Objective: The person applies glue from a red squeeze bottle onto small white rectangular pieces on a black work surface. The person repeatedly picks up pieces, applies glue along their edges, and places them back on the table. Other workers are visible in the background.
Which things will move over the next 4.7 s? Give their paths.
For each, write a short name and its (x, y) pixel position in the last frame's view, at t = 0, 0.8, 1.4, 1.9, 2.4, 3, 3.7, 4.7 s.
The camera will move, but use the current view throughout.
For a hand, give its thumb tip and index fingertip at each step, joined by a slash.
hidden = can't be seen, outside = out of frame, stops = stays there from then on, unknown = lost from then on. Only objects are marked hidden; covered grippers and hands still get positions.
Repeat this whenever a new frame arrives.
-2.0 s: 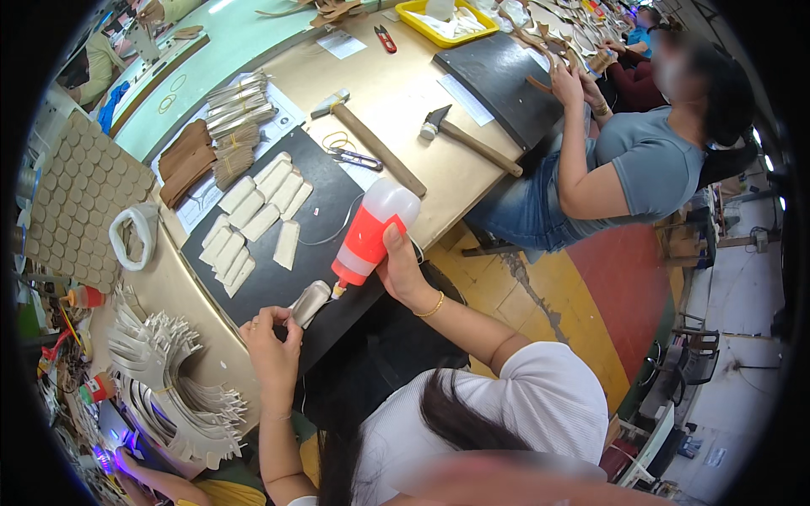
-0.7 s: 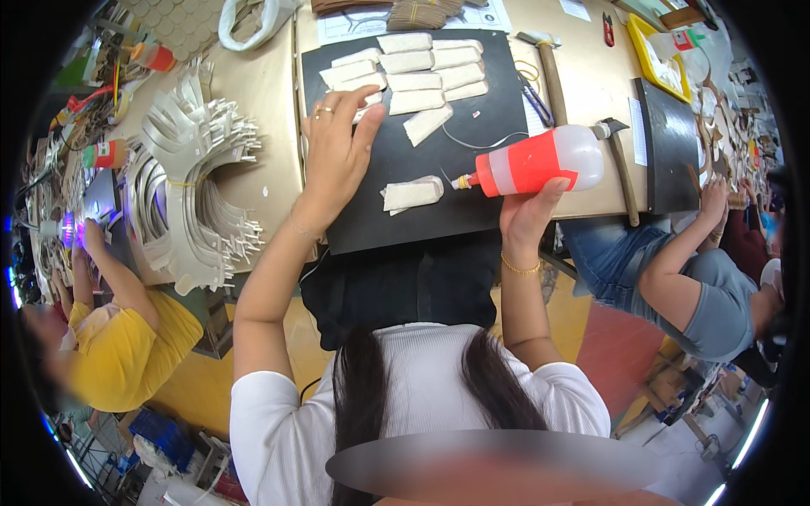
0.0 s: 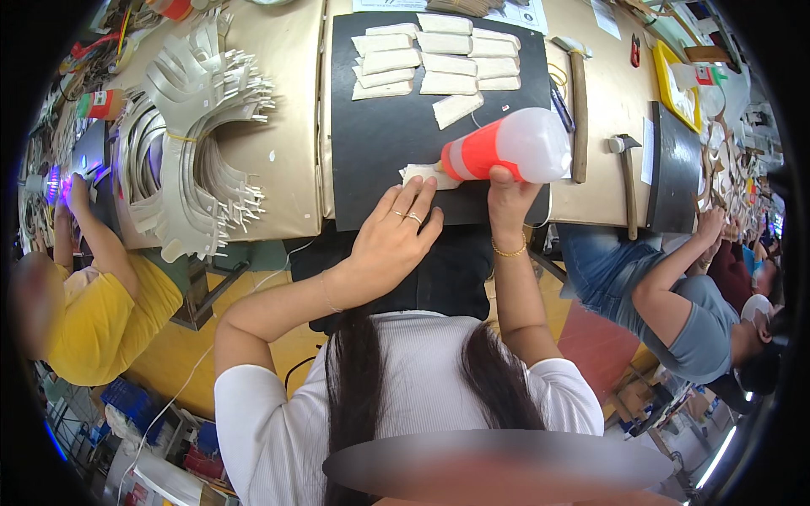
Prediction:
red glue squeeze bottle: (504, 148) (516, 142) (525, 189) (469, 207) (572, 188) (568, 184) (516, 132) (524, 133)
small white rectangular piece: (428, 176) (432, 171) (431, 175) (433, 171) (437, 155) (412, 52) (390, 60) (390, 60)
left hand: (425, 236)/(434, 211) (435, 237)/(440, 209) (410, 181)/(411, 163) (409, 181)/(409, 166) (418, 156)/(416, 146) (434, 55)/(429, 44) (430, 242)/(435, 218) (429, 235)/(436, 214)
right hand: (485, 168)/(513, 130) (492, 164)/(530, 124) (507, 212)/(541, 166) (454, 237)/(483, 171) (603, 215)/(584, 167) (602, 210)/(582, 161) (501, 143)/(512, 119) (505, 149)/(532, 118)

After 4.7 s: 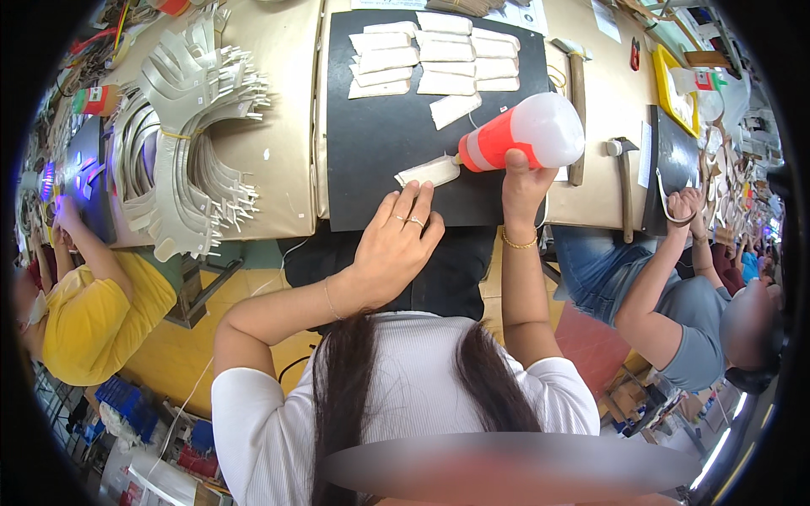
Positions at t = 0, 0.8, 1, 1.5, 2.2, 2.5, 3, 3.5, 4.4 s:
red glue squeeze bottle: (521, 135) (509, 191) (481, 198) (553, 187) (563, 187) (563, 185) (561, 182) (555, 171) (467, 126)
small white rectangular piece: (428, 172) (429, 175) (431, 170) (430, 175) (420, 164) (404, 128) (380, 71) (372, 79) (371, 81)
left hand: (424, 236)/(431, 215) (409, 178)/(406, 162) (410, 177)/(406, 164) (412, 184)/(411, 169) (401, 178)/(403, 162) (381, 139)/(375, 114) (367, 66)/(358, 52) (362, 75)/(346, 71) (421, 239)/(426, 218)
right hand: (502, 151)/(530, 119) (482, 218)/(523, 168) (454, 233)/(491, 168) (582, 214)/(568, 163) (593, 211)/(572, 164) (595, 206)/(575, 164) (593, 203)/(570, 162) (588, 197)/(565, 147) (440, 145)/(458, 111)

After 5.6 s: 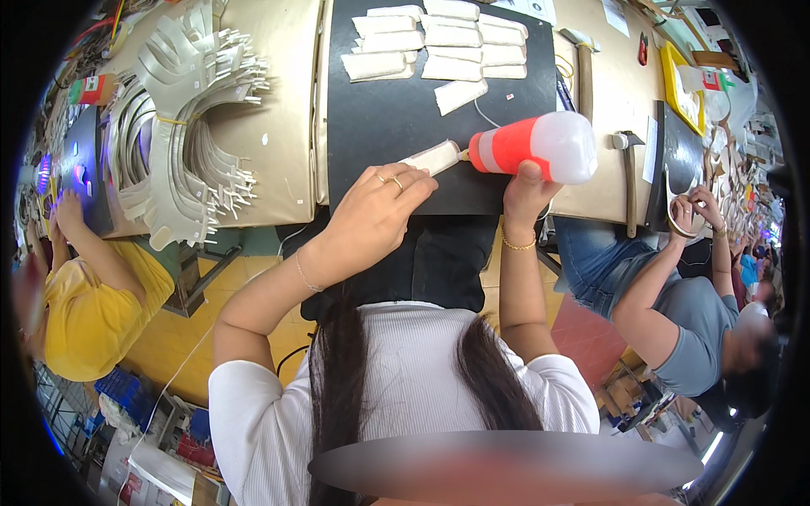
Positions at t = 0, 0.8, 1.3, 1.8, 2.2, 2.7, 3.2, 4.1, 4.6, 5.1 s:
red glue squeeze bottle: (532, 147) (553, 169) (564, 171) (585, 175) (593, 176) (593, 175) (557, 175) (468, 153) (534, 153) (530, 173)
small white rectangular piece: (432, 159) (429, 164) (433, 159) (410, 161) (365, 66) (377, 22) stops
left hand: (401, 203)/(430, 184) (408, 172)/(408, 141) (423, 175)/(424, 157) (403, 172)/(401, 143) (363, 76)/(343, 44) (370, 23)/(353, 1) (419, 233)/(430, 215) (425, 243)/(435, 218) (433, 244)/(443, 215) (431, 227)/(445, 203)
right hand: (521, 163)/(550, 130) (597, 189)/(564, 142) (605, 194)/(576, 146) (630, 202)/(601, 153) (634, 203)/(608, 157) (635, 201)/(608, 157) (577, 204)/(573, 155) (436, 182)/(471, 132) (516, 173)/(552, 133) (525, 198)/(549, 153)

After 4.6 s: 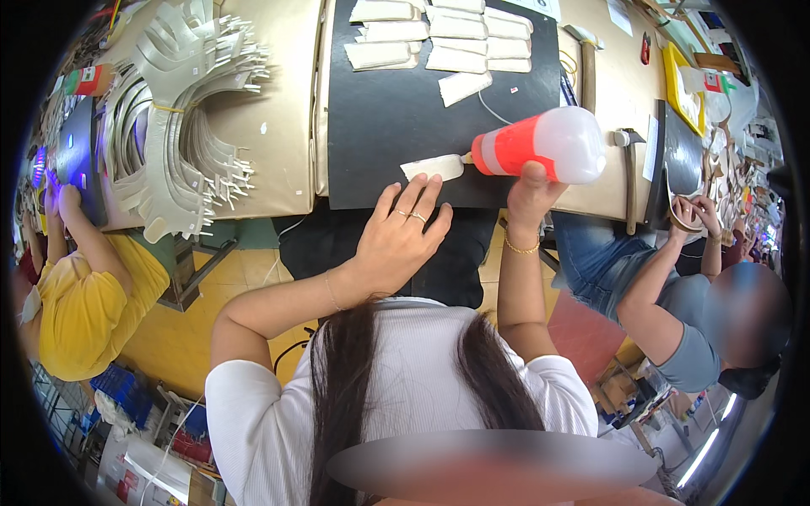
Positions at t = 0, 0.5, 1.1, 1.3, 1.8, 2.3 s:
red glue squeeze bottle: (538, 147) (533, 167) (523, 187) (499, 193) (557, 152) (527, 121)
left hand: (433, 237)/(444, 208) (433, 219)/(447, 195) (406, 175)/(407, 141) (406, 176)/(406, 142) (408, 179)/(406, 160) (434, 216)/(433, 179)
right hand: (520, 166)/(556, 127) (528, 192)/(552, 148) (507, 216)/(540, 166) (471, 224)/(506, 162) (576, 174)/(569, 132) (522, 137)/(541, 98)

